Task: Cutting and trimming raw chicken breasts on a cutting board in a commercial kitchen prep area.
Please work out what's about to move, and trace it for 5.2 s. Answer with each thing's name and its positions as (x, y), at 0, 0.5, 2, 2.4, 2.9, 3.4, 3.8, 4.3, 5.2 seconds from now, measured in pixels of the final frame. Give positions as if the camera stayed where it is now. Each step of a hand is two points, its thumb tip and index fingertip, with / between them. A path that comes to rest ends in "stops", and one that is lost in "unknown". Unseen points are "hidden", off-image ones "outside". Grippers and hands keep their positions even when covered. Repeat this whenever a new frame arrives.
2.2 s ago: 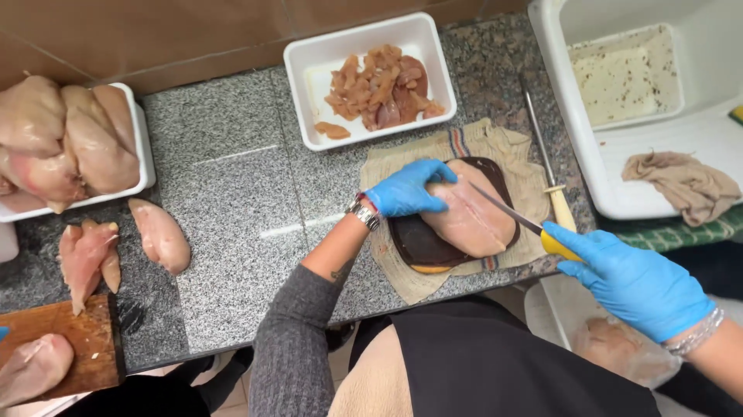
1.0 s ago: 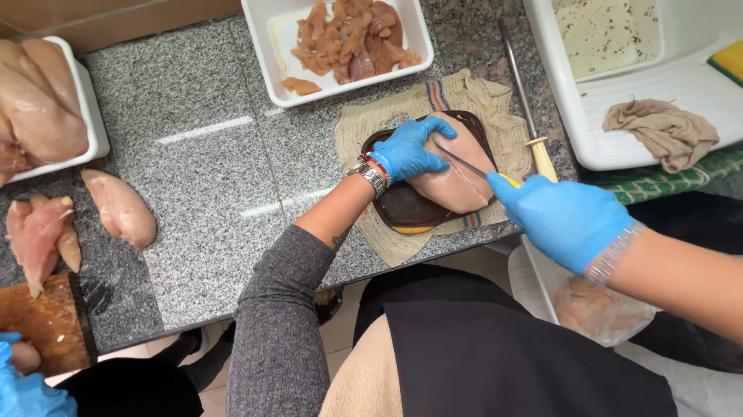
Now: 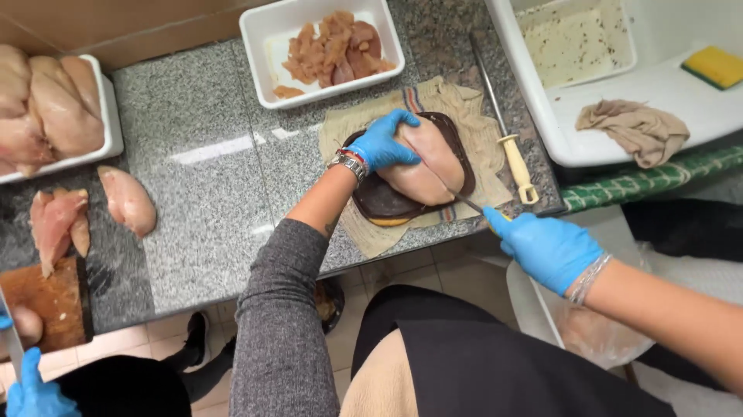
yellow-handled knife: (482, 210) (520, 209) (447, 174) (445, 176) (448, 182) (452, 188) (462, 220) (487, 202) (496, 137)
bone-in chicken breast: (425, 162) (413, 149) (423, 147) (423, 141) (423, 142) (427, 140) (433, 147) (430, 157) (453, 130)
left hand: (415, 155)/(413, 121) (399, 150)/(371, 123) (441, 202)/(407, 129) (432, 191)/(411, 132) (426, 193)/(409, 136) (430, 188)/(409, 132) (432, 192)/(414, 141) (444, 205)/(435, 169) (466, 174)/(469, 152)
right hand: (508, 241)/(488, 208) (518, 243)/(518, 227) (462, 196)/(451, 173) (464, 195)/(456, 183) (460, 208)/(454, 186) (473, 218)/(460, 188) (469, 246)/(458, 213) (513, 236)/(491, 205) (518, 150)/(499, 137)

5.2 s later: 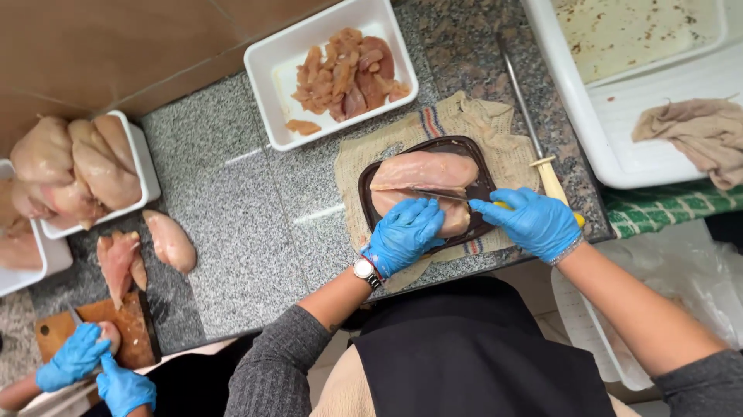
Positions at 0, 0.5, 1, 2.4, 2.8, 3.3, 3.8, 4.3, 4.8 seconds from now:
yellow-handled knife: (470, 200) (515, 210) (468, 200) (493, 230) (495, 227) (449, 206) (452, 214) (504, 242) (461, 211)
bone-in chicken breast: (425, 185) (437, 184) (431, 182) (428, 185) (426, 193) (420, 187) (423, 184) (441, 188) (451, 186)
left hand: (433, 235)/(438, 213) (436, 235)/(441, 222) (451, 247)/(437, 223) (445, 226)/(442, 202) (424, 250)/(430, 227) (420, 249)/(423, 227) (422, 244)/(422, 223) (413, 261)/(404, 229) (422, 198)/(410, 171)
right hand: (493, 218)/(471, 203) (544, 228)/(525, 210) (495, 217)/(467, 198) (506, 248)/(495, 228) (508, 250)/(498, 227) (449, 226)/(445, 206) (463, 234)/(458, 214) (510, 266)/(504, 244) (469, 233)/(463, 210)

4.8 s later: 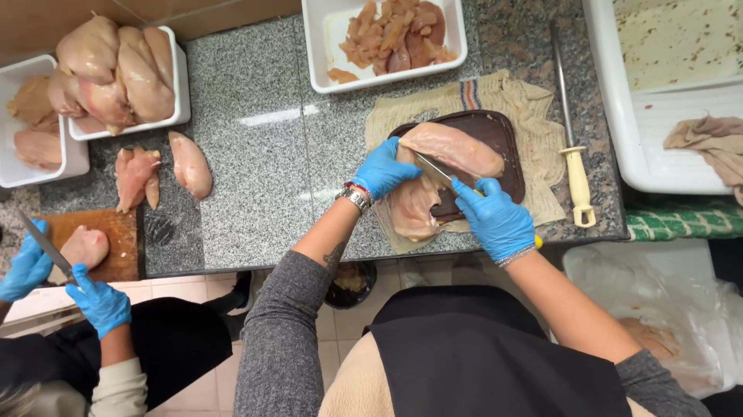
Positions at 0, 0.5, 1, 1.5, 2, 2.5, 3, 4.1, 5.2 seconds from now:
yellow-handled knife: (455, 183) (460, 191) (487, 183) (452, 152) (452, 159) (484, 196) (481, 206) (442, 219) (536, 209)
bone-in chicken breast: (447, 160) (443, 152) (472, 145) (472, 141) (475, 136) (482, 151) (482, 151) (482, 151) (451, 178)
boneless chicken fillet: hidden hidden hidden hidden hidden (425, 191) (423, 203) (207, 192) (217, 201)
left hand: (419, 171)/(410, 147) (409, 163)/(409, 138) (435, 154)/(426, 136) (434, 159)/(424, 143) (432, 161)/(420, 149) (418, 165)/(404, 150) (413, 185)/(403, 164) (224, 223)/(220, 220) (473, 176)/(460, 153)
right hand: (461, 205)/(457, 182) (468, 213)/(464, 194) (494, 208)/(492, 187) (457, 178)/(454, 156) (456, 181)/(455, 161) (490, 224)/(490, 200) (482, 228)/(486, 204) (439, 232)/(439, 205) (509, 224)/(540, 200)

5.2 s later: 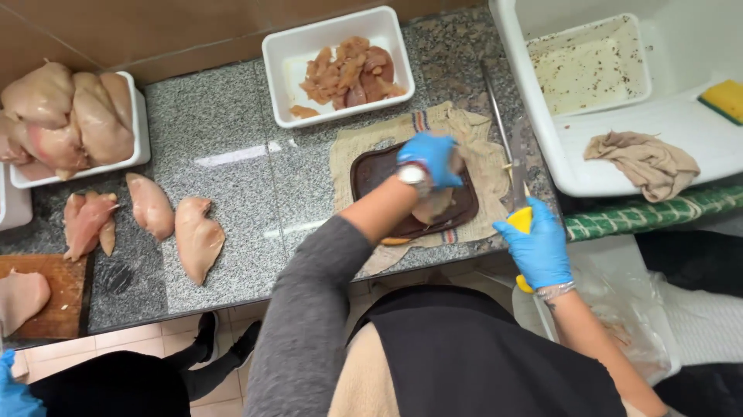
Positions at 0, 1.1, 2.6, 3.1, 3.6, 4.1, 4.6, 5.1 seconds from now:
yellow-handled knife: (520, 211) (486, 184) (469, 194) (506, 216) (540, 219) (462, 210) (428, 175) (426, 179)
bone-in chicken breast: (437, 191) (445, 185) (446, 185) (447, 181) (409, 171) (425, 151) (421, 143) (421, 137)
left hand: (458, 185)/(444, 166) (438, 180)/(436, 161) (439, 183)/(440, 168) (441, 184)/(443, 168) (415, 191)/(392, 178) (423, 196)/(419, 148) (422, 193)/(411, 134) (422, 188)/(410, 132)
right hand: (497, 227)/(522, 203) (491, 221)/(494, 180) (504, 228)/(479, 197) (534, 238)/(504, 211) (536, 242)/(524, 200) (453, 225)/(452, 192) (422, 190)/(426, 166) (422, 200)/(418, 177)

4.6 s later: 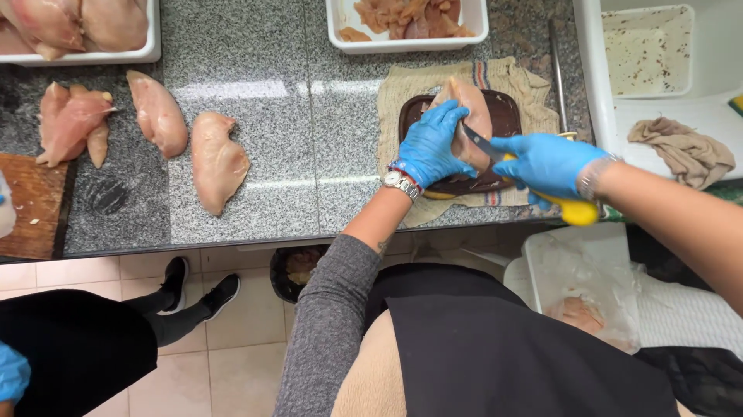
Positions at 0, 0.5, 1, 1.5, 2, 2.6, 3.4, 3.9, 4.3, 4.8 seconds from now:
yellow-handled knife: (497, 154) (487, 159) (479, 169) (462, 189) (567, 199) (525, 137) (498, 131) (536, 115) (562, 96) (501, 114)
bone-in chicken breast: (467, 122) (466, 115) (459, 105) (443, 107) (443, 152) (461, 140) (463, 136) (455, 137) (466, 123) (452, 130)
left hand: (474, 175)/(465, 110) (473, 170)/(463, 108) (447, 158)/(456, 89) (436, 107)/(433, 98) (445, 131)/(453, 125) (482, 162)/(473, 147) (492, 163)/(494, 138) (475, 172)/(482, 148) (487, 158)/(476, 125) (481, 167)/(482, 141)
right hand: (495, 169)/(490, 145) (486, 182)/(474, 158) (478, 199)/(478, 173) (479, 224)/(468, 189) (553, 216)/(570, 187) (547, 158)/(529, 139) (527, 143)/(502, 131) (554, 116)/(527, 119) (594, 101)/(569, 100) (519, 124)/(492, 116)

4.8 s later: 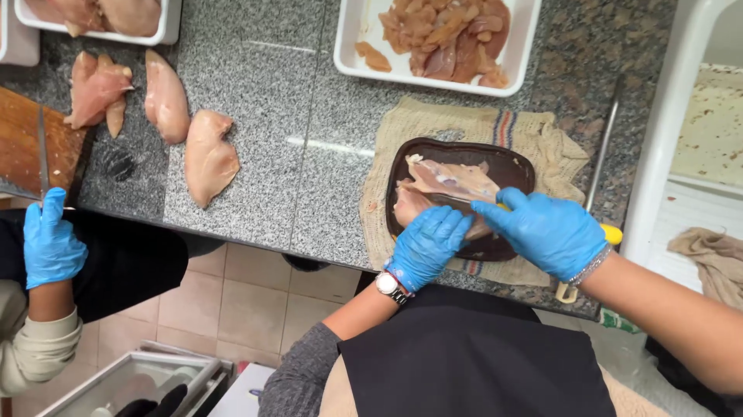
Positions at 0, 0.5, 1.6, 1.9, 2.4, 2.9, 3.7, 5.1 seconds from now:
yellow-handled knife: (488, 206) (490, 210) (483, 198) (487, 196) (491, 203) (481, 210) (523, 248) (383, 214)
bone-in chicken breast: (448, 188) (453, 192) (464, 175) (467, 168) (480, 169) (481, 173) (477, 167) (404, 158)
boneless chicken fillet: hidden hidden hidden hidden hidden hidden (432, 228) (178, 159)
left hand: (457, 240)/(468, 217) (454, 244)/(468, 223) (424, 204)/(432, 173) (425, 206)/(436, 173) (433, 205)/(458, 165) (431, 208)/(459, 169) (426, 207)/(402, 168) (367, 156)/(376, 136)
right hand: (502, 226)/(477, 204) (504, 228)/(486, 209) (506, 216)/(481, 199) (503, 218)/(489, 201) (512, 229)/(493, 205) (494, 236)/(480, 211) (526, 277)/(522, 249) (374, 249)/(388, 218)

